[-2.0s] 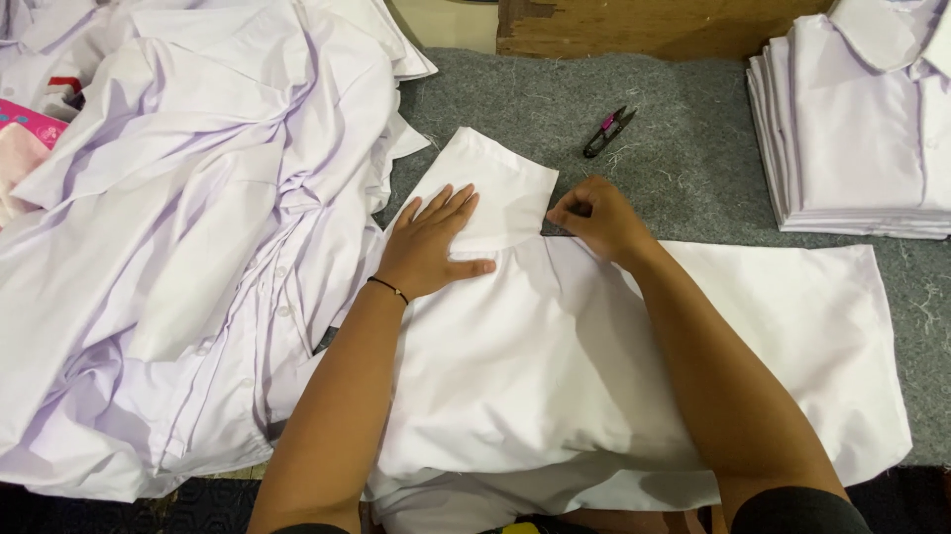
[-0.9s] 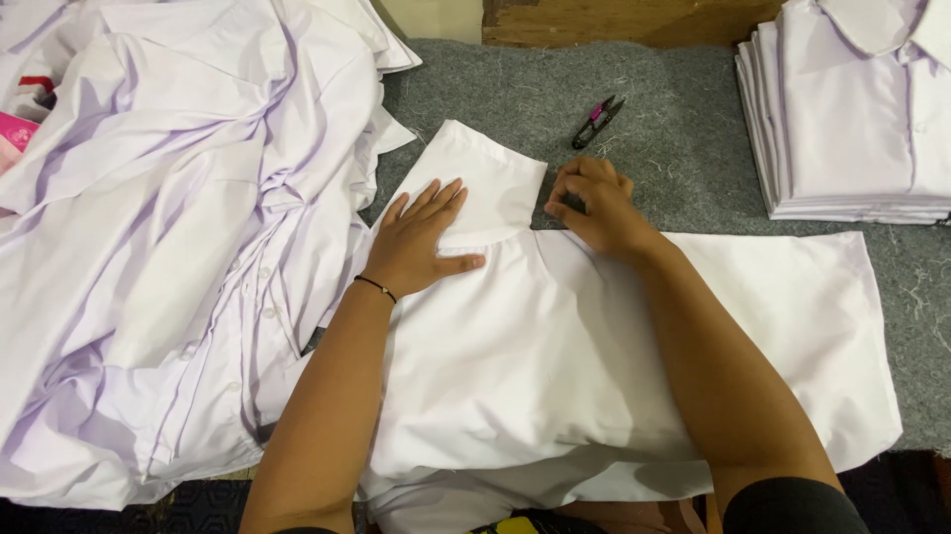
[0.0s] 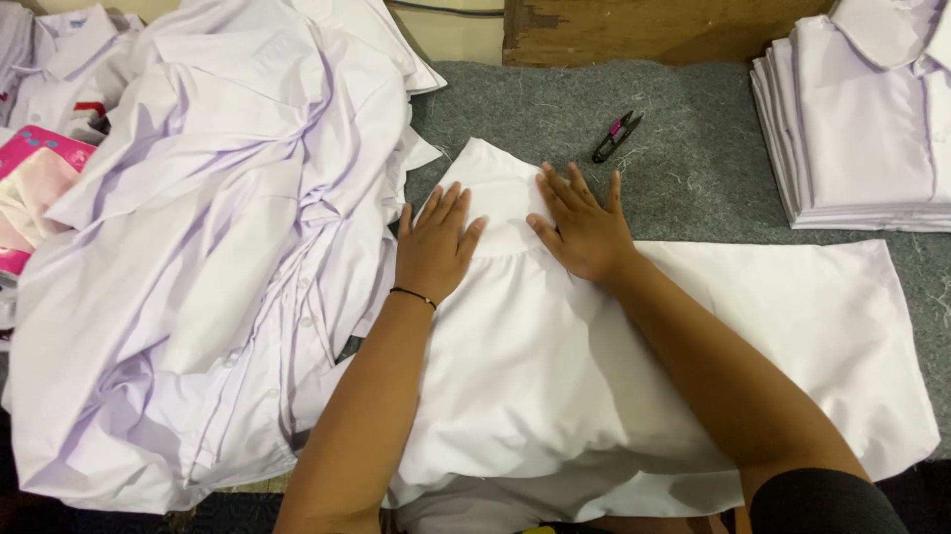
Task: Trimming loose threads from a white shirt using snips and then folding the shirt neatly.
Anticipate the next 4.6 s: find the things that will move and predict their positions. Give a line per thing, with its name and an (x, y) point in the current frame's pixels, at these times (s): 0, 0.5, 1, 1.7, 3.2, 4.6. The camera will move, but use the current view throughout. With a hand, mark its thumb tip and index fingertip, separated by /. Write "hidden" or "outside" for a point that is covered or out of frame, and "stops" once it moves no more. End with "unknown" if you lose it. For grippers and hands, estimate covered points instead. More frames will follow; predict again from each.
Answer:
white short-sleeved shirt: (597, 371) (597, 371) (597, 371) (597, 371) (609, 365) (623, 370)
left hand: (484, 222)/(467, 193) (441, 228)/(403, 166) (444, 223)/(421, 163) (471, 227)/(471, 203) (396, 289)/(376, 284) (441, 228)/(433, 215)
right hand: (528, 219)/(538, 179) (457, 210)/(444, 175) (489, 191)/(484, 151) (878, 309)/(902, 270) (925, 352)/(904, 355) (910, 260)/(918, 269)

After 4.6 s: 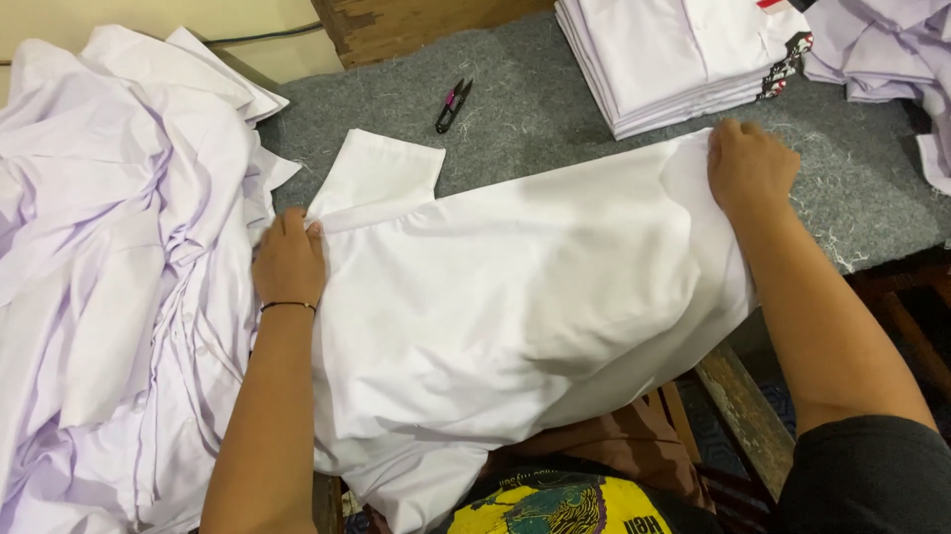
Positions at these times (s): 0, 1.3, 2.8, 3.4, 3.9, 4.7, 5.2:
left hand: (312, 227)/(302, 218) (440, 265)/(423, 233) stops
right hand: (716, 136)/(728, 142) (468, 301)/(462, 256) (569, 274)/(558, 227) (727, 165)/(751, 127) (705, 167)/(720, 133) (708, 164)/(732, 118) (752, 211)/(767, 170)

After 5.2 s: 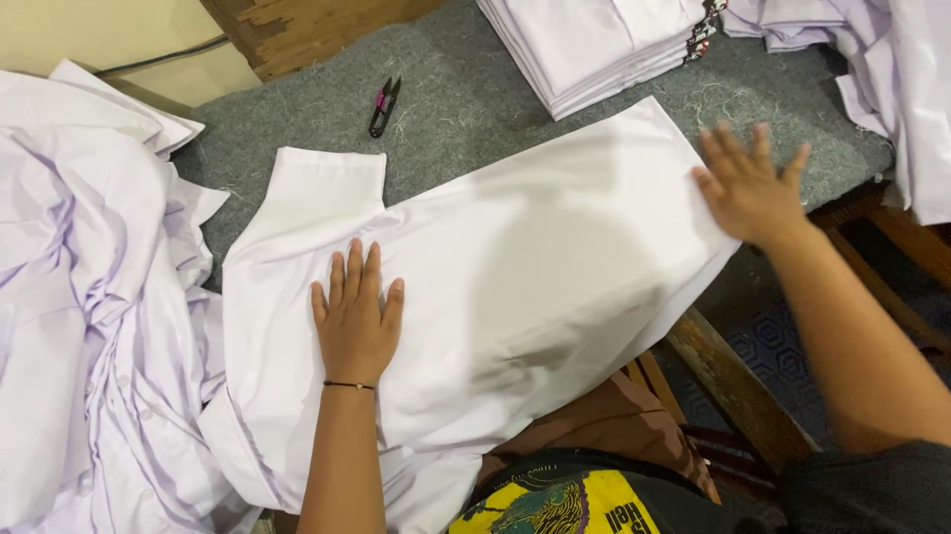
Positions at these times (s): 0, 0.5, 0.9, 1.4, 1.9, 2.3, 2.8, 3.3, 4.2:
left hand: (398, 281)/(374, 249) (394, 283)/(370, 251) (354, 280)/(339, 247) (353, 280)/(334, 251) (357, 281)/(329, 256) (519, 359)/(501, 297) (289, 345)/(234, 316) (439, 355)/(408, 306) (216, 343)/(195, 303)
right hand: (695, 174)/(702, 131) (604, 190)/(608, 148) (445, 360)/(408, 352) (453, 245)/(430, 221) (468, 185)/(455, 149) (455, 231)/(437, 205) (451, 243)/(444, 221) (463, 229)/(450, 225) (457, 238)/(452, 238)

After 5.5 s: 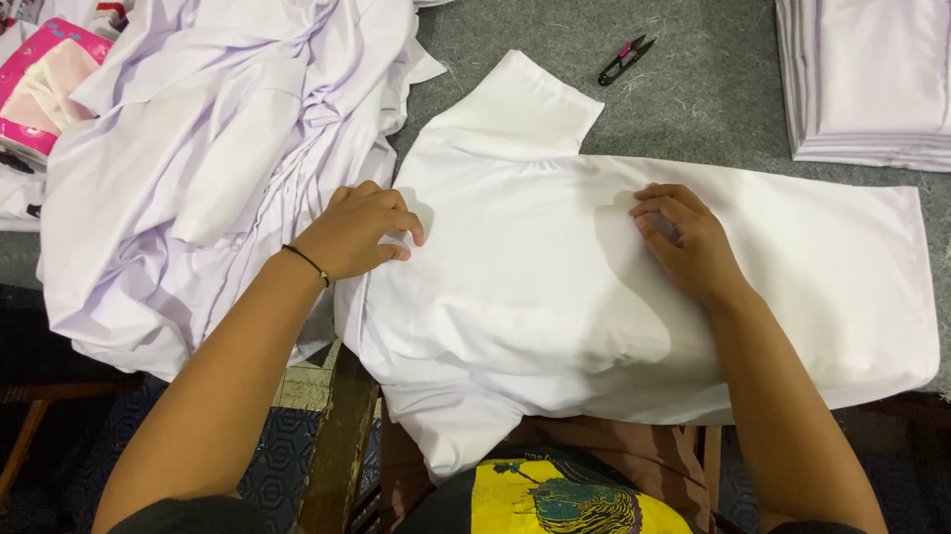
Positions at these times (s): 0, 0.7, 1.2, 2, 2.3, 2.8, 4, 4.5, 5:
left hand: (405, 256)/(413, 246) (377, 183)/(375, 181) (364, 195)/(360, 192) (386, 267)/(385, 264) (391, 263)/(391, 260) (390, 240)/(385, 247) (361, 169)/(365, 171) (385, 195)/(387, 191) (361, 171)/(368, 155)

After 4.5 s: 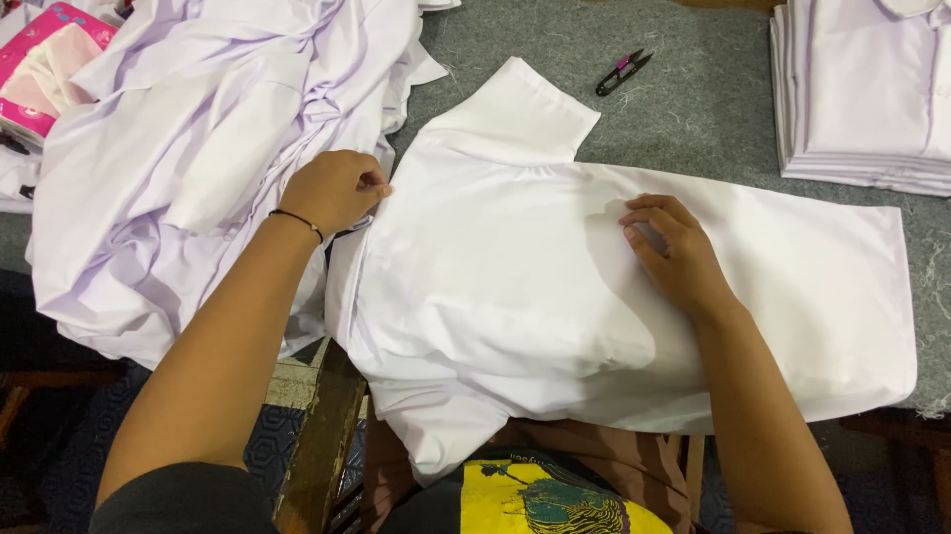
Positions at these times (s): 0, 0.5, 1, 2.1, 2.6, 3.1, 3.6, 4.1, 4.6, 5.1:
left hand: (380, 193)/(383, 189) (357, 168)/(365, 153) (526, 245)/(526, 208) (547, 261)/(541, 212) (545, 261)/(541, 211) (549, 259)/(540, 214) (548, 258)/(537, 213) (492, 217)/(468, 177) (460, 199)/(431, 158) (440, 139)/(419, 119)
right hand: (630, 232)/(625, 229) (631, 233)/(625, 230) (622, 235)/(628, 203) (815, 270)/(863, 242) (601, 280)/(618, 224) (829, 257)/(878, 236) (547, 251)/(556, 203) (680, 209)/(711, 170) (851, 240)/(901, 214) (883, 235)/(933, 206)

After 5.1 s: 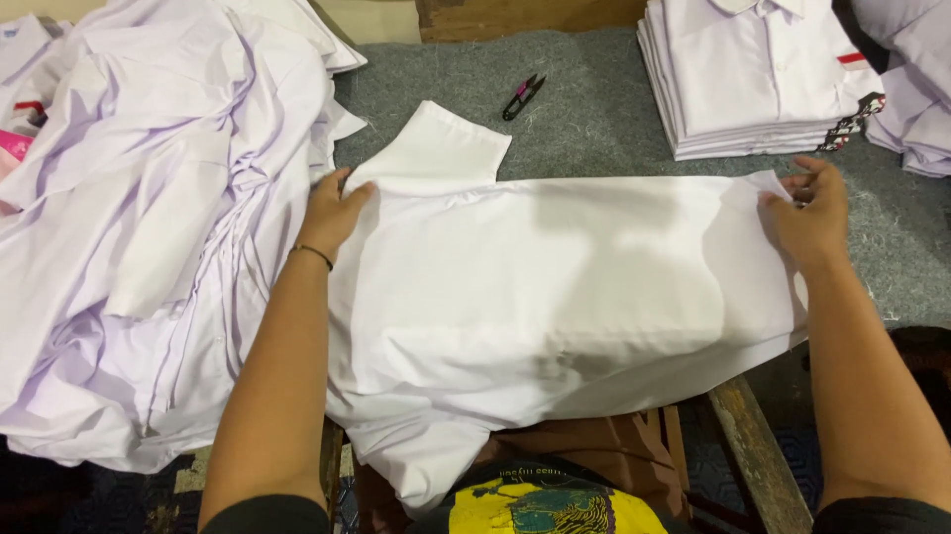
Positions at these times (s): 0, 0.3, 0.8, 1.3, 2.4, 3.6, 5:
white short-sleeved shirt: (556, 291) (557, 286) (541, 256) (547, 274) (542, 278) (537, 271) (537, 271)
left hand: (370, 184)/(348, 169) (365, 167)/(364, 166) (320, 91)/(318, 89) (351, 217)/(337, 172) (308, 324)/(283, 281) (436, 274)/(417, 241) (439, 275)/(422, 244)
right hand: (768, 193)/(798, 162) (786, 181)/(776, 182) (812, 94)/(812, 112) (788, 198)/(806, 208) (797, 258)/(808, 246) (644, 284)/(649, 250) (794, 270)/(836, 237)

